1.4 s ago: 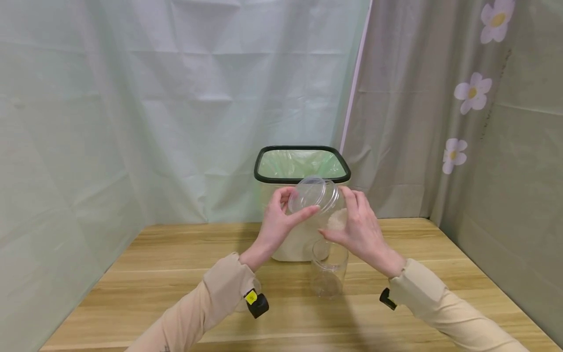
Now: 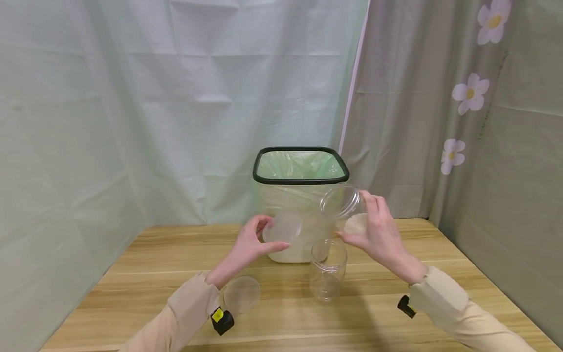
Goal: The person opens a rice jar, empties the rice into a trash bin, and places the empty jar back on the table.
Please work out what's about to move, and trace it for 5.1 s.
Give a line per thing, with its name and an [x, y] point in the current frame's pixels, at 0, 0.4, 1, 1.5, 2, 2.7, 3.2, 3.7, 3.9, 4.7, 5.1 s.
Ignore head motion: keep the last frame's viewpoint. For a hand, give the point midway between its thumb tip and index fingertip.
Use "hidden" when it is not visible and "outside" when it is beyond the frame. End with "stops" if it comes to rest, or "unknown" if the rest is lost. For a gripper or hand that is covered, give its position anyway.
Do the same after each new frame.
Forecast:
clear plastic rice jar: [349, 212] [353, 211] [356, 210] [359, 209] [362, 207] [366, 205] [367, 204] [367, 202] [368, 202] [370, 198] [373, 196]
clear round jar lid: [282, 229] [285, 247] [286, 267] [286, 278] [284, 289] stops
left hand: [270, 232] [273, 249] [275, 268] [276, 277] [275, 287] [270, 295] [272, 290] [275, 268] [273, 260] [253, 232] [245, 216]
right hand: [339, 215] [342, 214] [347, 213] [351, 212] [354, 210] [358, 207] [358, 206] [359, 205] [360, 204] [362, 201] [364, 198]

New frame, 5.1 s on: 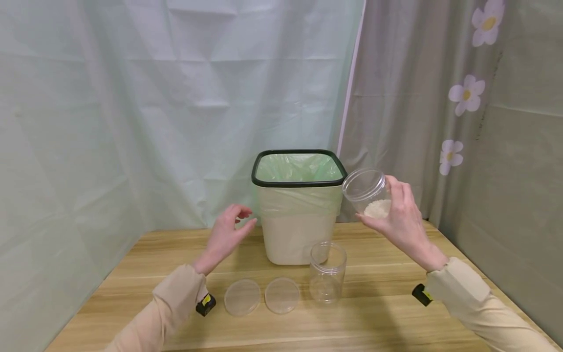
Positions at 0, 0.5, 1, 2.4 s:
left hand: [244, 219] [240, 203] [237, 183] unknown

